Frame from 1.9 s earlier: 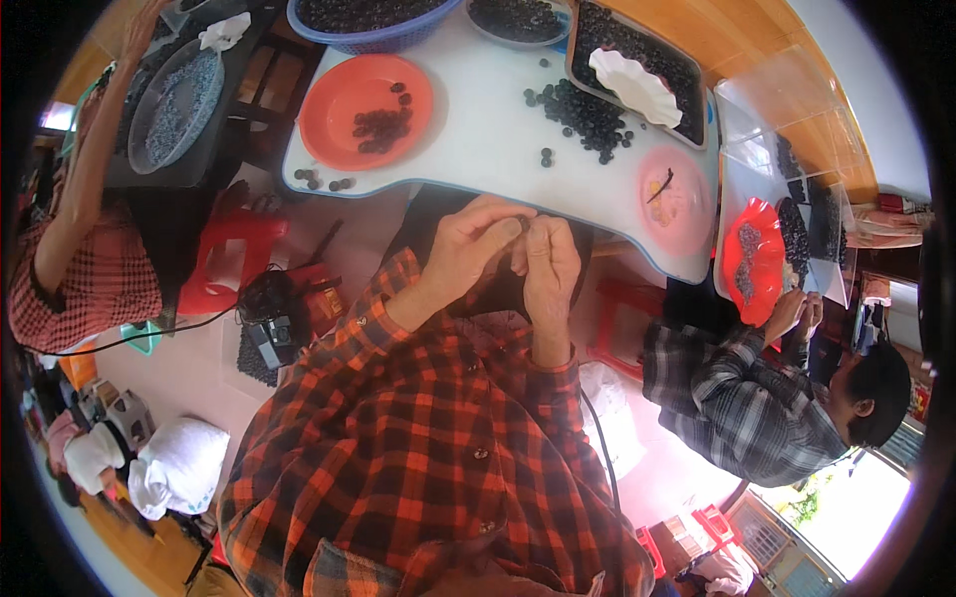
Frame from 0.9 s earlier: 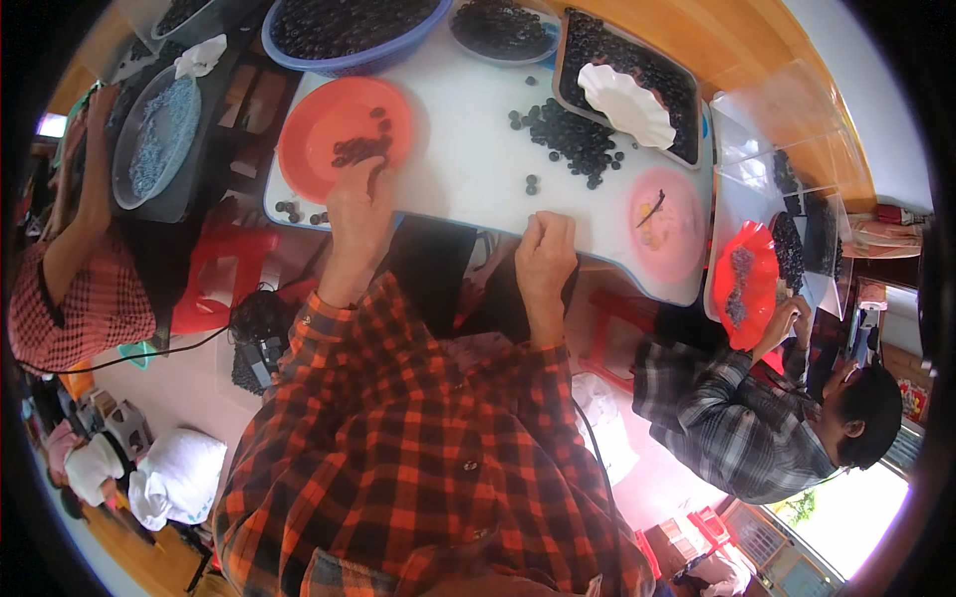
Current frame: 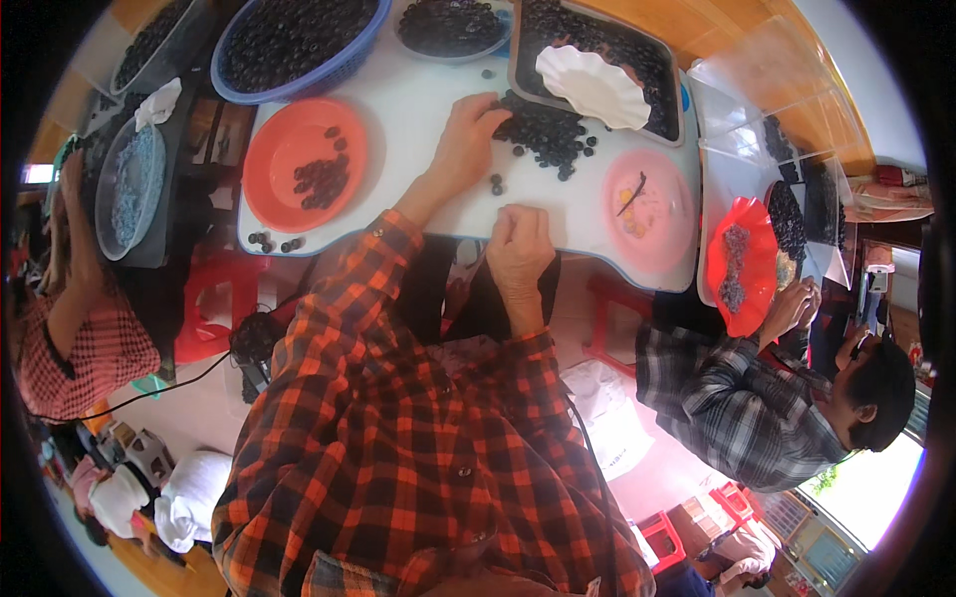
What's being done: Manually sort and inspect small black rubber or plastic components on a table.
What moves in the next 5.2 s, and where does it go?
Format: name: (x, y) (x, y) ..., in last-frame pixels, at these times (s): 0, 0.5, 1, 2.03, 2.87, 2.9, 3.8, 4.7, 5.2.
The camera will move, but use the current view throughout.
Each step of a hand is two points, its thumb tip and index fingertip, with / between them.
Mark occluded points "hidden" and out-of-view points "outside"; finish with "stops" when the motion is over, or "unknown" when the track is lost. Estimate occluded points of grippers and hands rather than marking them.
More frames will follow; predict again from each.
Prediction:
clear plastic bowl of black parts: (453, 27) (453, 27) (453, 27) (453, 27) (451, 24) (454, 23) (525, 132) (561, 167) (538, 153)
small bunch of black round components: (505, 107) (501, 171) (503, 182) (486, 186) stops
left hand: (490, 132)/(505, 112) (481, 174)/(500, 165) (471, 194)/(494, 186) (438, 76)/(427, 60) (427, 41)/(425, 54) (427, 41)/(427, 55) (464, 147)/(468, 143) (487, 64)/(474, 37) (482, 100)/(488, 87)
right hand: (506, 210)/(510, 209) (511, 211)/(513, 207) (514, 215)/(516, 205) (515, 215)/(515, 205) (516, 216)/(514, 205) (516, 216)/(514, 205) (558, 206)/(576, 187) (585, 235)/(593, 215) (574, 214)/(582, 194)

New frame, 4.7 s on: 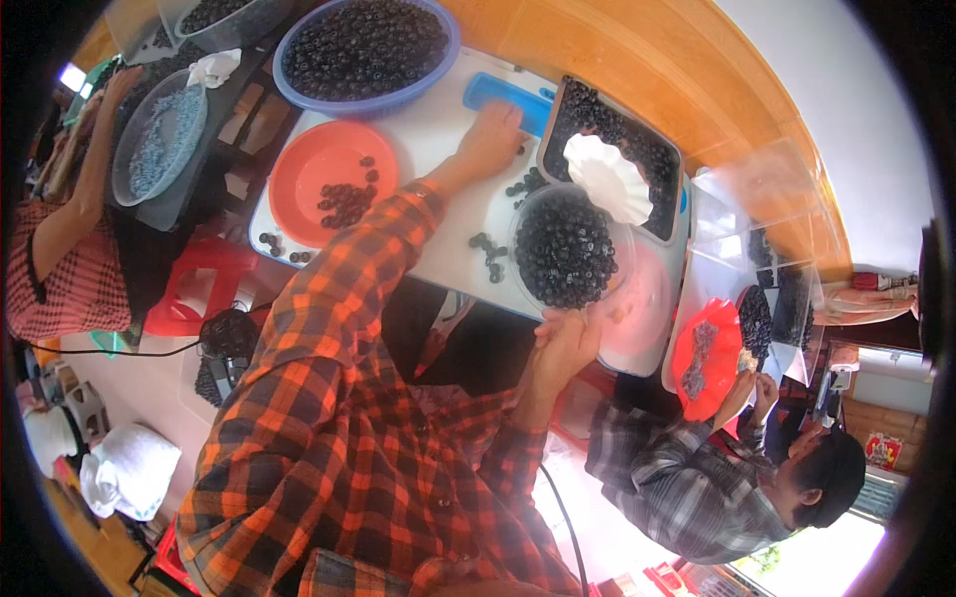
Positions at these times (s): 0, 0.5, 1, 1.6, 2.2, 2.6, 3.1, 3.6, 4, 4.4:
clear plastic bowl of black parts: (566, 248) (549, 231) (513, 171) (487, 120) (490, 93) (500, 86) stops
left hand: (520, 136)/(516, 107) (507, 168)/(515, 157) (459, 223)/(473, 207) (461, 221)/(473, 207) (460, 219)/(468, 206) (466, 221)/(471, 208) (472, 232)/(476, 202) stops
right hand: (573, 312)/(583, 295) (568, 292)/(578, 276) (531, 220)/(541, 211) (503, 158)/(500, 161) (489, 127)/(476, 131) (481, 113)/(472, 116) (397, 121)/(446, 78) (397, 112)/(432, 92) (406, 110)/(435, 86) (419, 110)/(427, 98)

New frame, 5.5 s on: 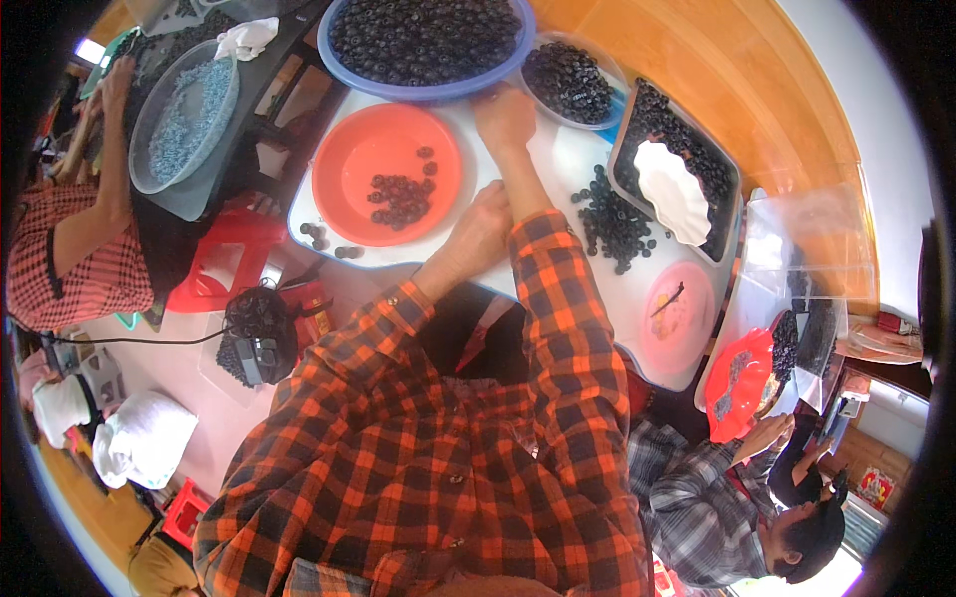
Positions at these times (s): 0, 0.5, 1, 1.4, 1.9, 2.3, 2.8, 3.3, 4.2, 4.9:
left hand: (530, 232)/(533, 202) (534, 231)/(537, 202) (530, 229)/(536, 205) (467, 170)/(459, 151) (384, 77)/(386, 89) (361, 72)/(354, 79) (359, 75)/(352, 81) (363, 74)/(355, 80) (366, 74)/(354, 78) (376, 73)/(365, 77)
right hand: (473, 96)/(482, 91) (485, 111)/(504, 82) (495, 103)/(492, 74) (487, 110)/(498, 80) (480, 109)/(508, 73) (472, 109)/(507, 74) (461, 91)/(499, 51) (481, 105)/(485, 91) (482, 90)/(491, 74) (504, 137)/(491, 115)

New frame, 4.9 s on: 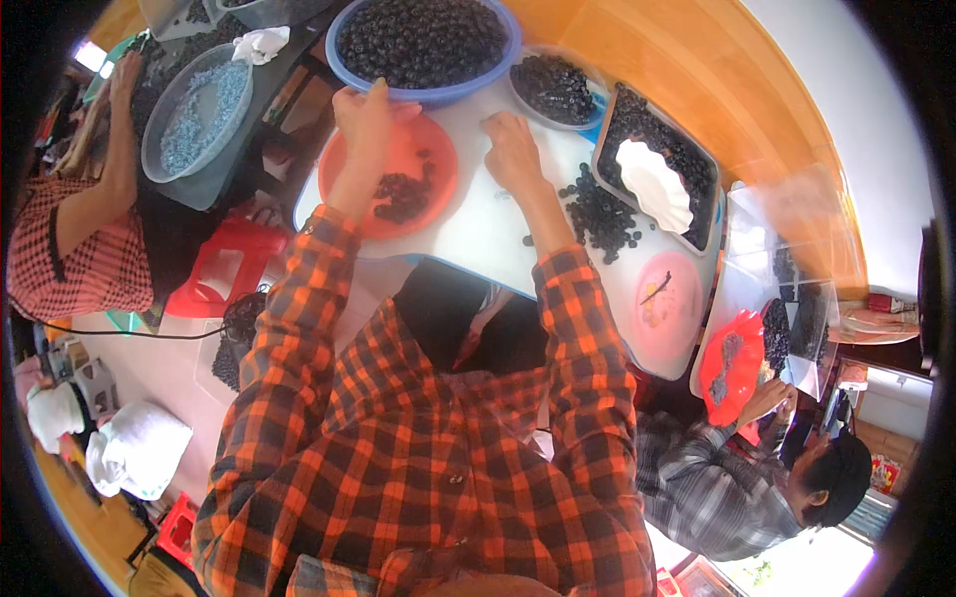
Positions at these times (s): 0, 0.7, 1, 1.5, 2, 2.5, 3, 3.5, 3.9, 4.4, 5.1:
blue basket of black parts: (423, 43) (425, 41) (427, 46) (440, 76) stops
small black round component: hidden hidden hidden hidden hidden hidden hidden hidden (531, 281) (520, 287) (509, 274)
left hand: (381, 81)/(370, 86) (385, 80)/(373, 88) (411, 85)/(393, 93) (437, 125)/(433, 123) (506, 199)/(525, 175) (521, 224)/(544, 209) (490, 263)/(500, 249) (497, 282)/(509, 270) (516, 280)/(527, 274) (512, 282)/(525, 279) (498, 270)/(517, 266)
right hand: (497, 143)/(485, 122) (488, 124)/(479, 109) (495, 162)/(485, 147) (521, 187)/(507, 182) (585, 202)/(585, 191) (587, 261)/(588, 252) (575, 272)/(579, 259) (566, 263)/(574, 255) (531, 289)/(540, 282) (525, 296)/(531, 283) (565, 270)/(566, 262)

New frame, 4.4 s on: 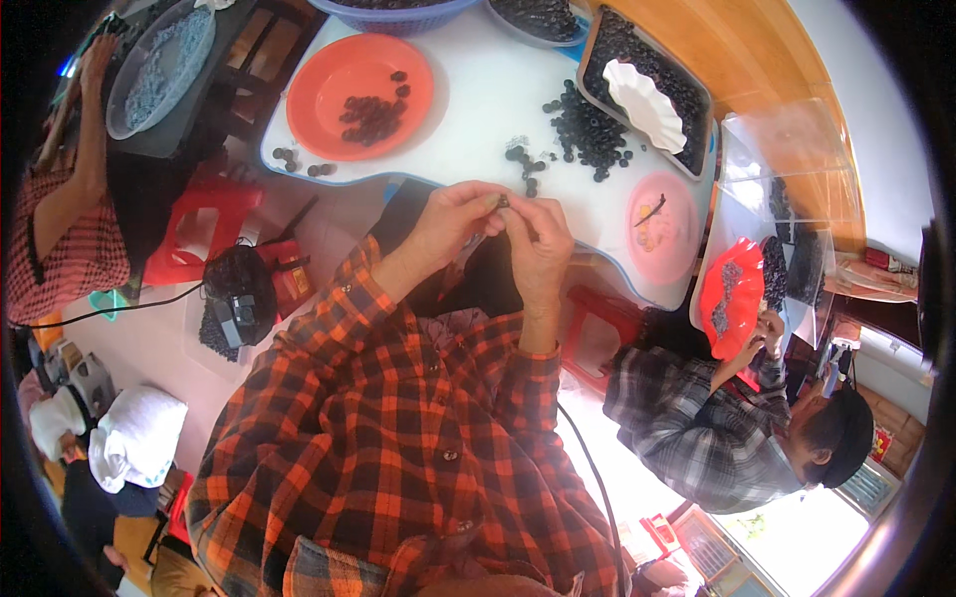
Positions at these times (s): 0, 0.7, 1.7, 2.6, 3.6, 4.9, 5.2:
left hand: (494, 197)/(507, 194) (478, 185)/(498, 180) (478, 191)/(490, 178) (476, 185)/(496, 181) (485, 200)/(498, 189) (480, 194)/(501, 192) (481, 190)/(502, 189)
right hand: (509, 210)/(514, 196) (550, 185)/(552, 177) (549, 151)/(556, 153) (537, 169)/(538, 171) (506, 206)/(510, 204) (560, 171)/(563, 161) (557, 167)/(563, 159)

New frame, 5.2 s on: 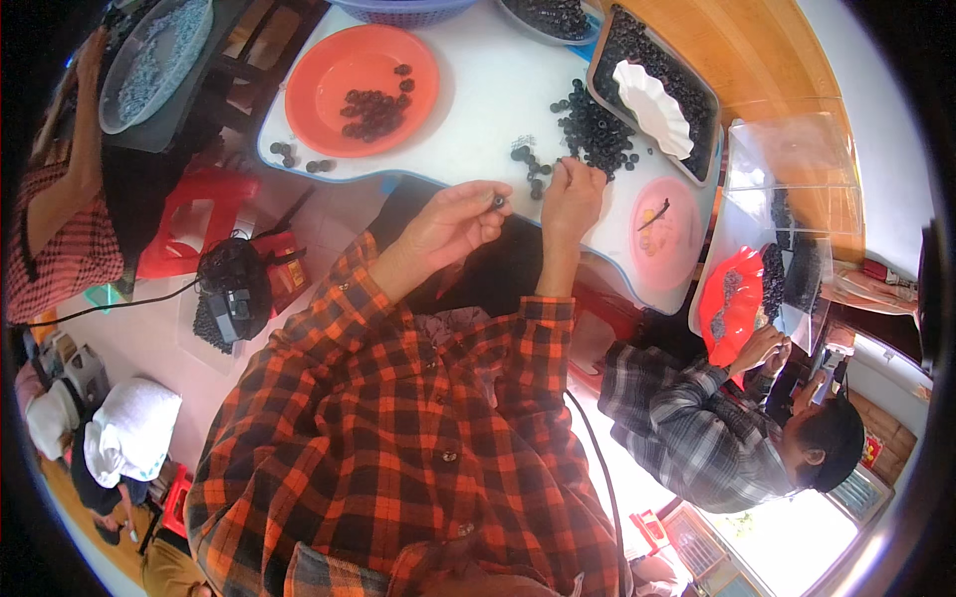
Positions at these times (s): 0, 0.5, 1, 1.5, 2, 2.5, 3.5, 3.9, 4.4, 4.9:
small black round component: (497, 201) (507, 210) (509, 216) (508, 216) (510, 218) (507, 216) (507, 217) (504, 218) (507, 218) (499, 220)
left hand: (484, 191)/(506, 190) (493, 202)/(515, 196) (496, 207)/(517, 202) (494, 208)/(515, 202) (495, 209)/(514, 203) stops
right hand: (561, 167)/(567, 159) (536, 205)/(540, 197) (528, 215)/(536, 199) (519, 224)/(526, 211) (514, 227)/(523, 213) (515, 227)/(521, 216) stops

